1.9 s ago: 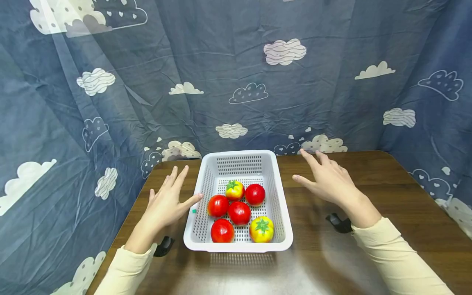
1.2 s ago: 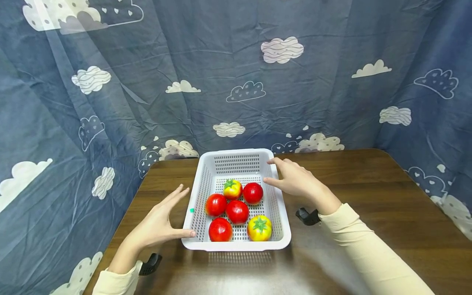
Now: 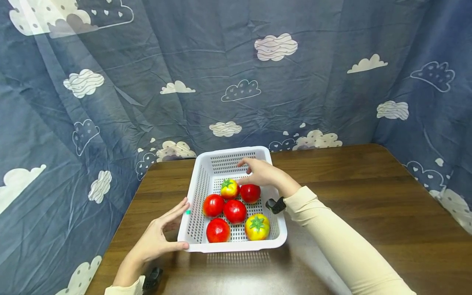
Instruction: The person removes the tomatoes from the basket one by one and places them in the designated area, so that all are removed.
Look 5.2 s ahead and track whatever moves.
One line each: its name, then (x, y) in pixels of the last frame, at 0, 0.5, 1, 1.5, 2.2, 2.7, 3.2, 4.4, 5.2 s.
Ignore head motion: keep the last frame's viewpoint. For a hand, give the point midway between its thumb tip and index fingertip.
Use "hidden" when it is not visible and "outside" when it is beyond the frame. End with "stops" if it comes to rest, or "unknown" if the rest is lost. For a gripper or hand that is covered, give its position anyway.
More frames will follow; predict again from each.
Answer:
red and yellow tomato: (229, 188) (229, 188) (229, 188) (229, 188) (230, 188) (231, 185) (235, 177) (259, 162) (275, 154)
right hand: (244, 174) (239, 175) (238, 178) (235, 181) (234, 185) (235, 184) (240, 176) (263, 162) (277, 155)

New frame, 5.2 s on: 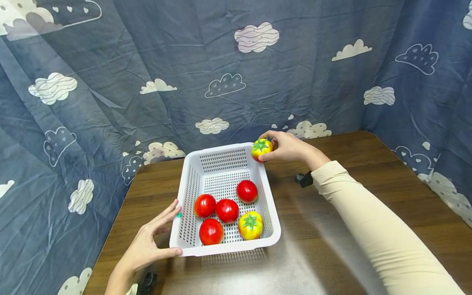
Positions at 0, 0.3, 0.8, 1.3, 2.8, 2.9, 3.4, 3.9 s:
red and yellow tomato: (262, 150) (268, 149) (278, 155) (284, 165) (282, 164) stops
right hand: (265, 150) (272, 148) (282, 154) (288, 162) (287, 160) (286, 159) (273, 151) (247, 181)

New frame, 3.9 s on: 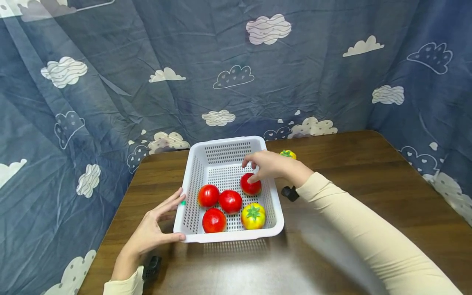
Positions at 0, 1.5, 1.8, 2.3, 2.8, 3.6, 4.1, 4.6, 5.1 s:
red and yellow tomato: (251, 184) (249, 185) (248, 185) (248, 183) (249, 182) (248, 184) (245, 184) (244, 178) (249, 172)
right hand: (253, 174) (252, 187) (249, 187) (248, 185) (253, 185) (251, 184) (249, 185) (247, 179) (254, 173)

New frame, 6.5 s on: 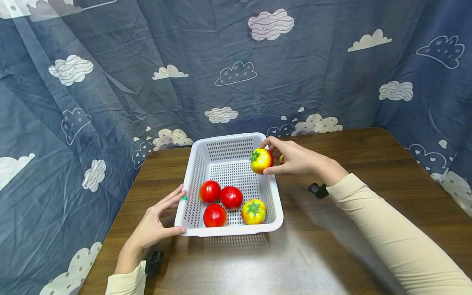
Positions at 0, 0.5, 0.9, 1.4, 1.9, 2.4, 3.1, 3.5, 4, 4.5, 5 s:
red and yellow tomato: (262, 161) (264, 159) (270, 155) (278, 151) (290, 150) (299, 149) (310, 153) (312, 157) (314, 160) stops
right hand: (269, 161) (271, 159) (277, 155) (284, 152) (296, 150) (306, 149) (316, 152) (319, 155) (320, 158) stops

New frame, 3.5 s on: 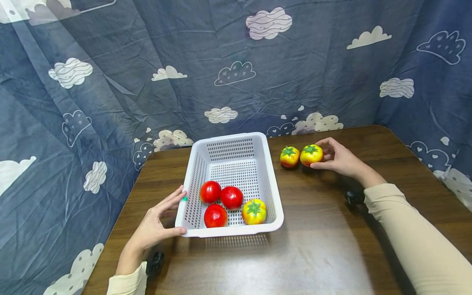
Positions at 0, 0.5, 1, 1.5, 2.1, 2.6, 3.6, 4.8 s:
right hand: (319, 154) (321, 157) (319, 159) (319, 159) (319, 160) (321, 158) (324, 153) (262, 159)

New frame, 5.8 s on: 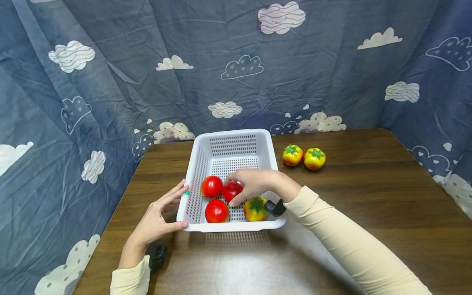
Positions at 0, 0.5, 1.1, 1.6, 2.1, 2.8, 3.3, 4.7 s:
red and yellow tomato: (232, 193) (232, 190) (232, 186) (232, 187) (233, 188) (234, 187) (236, 184) (246, 172)
right hand: (235, 195) (235, 194) (237, 187) (238, 186) (236, 186) (238, 188) (239, 185) (252, 171)

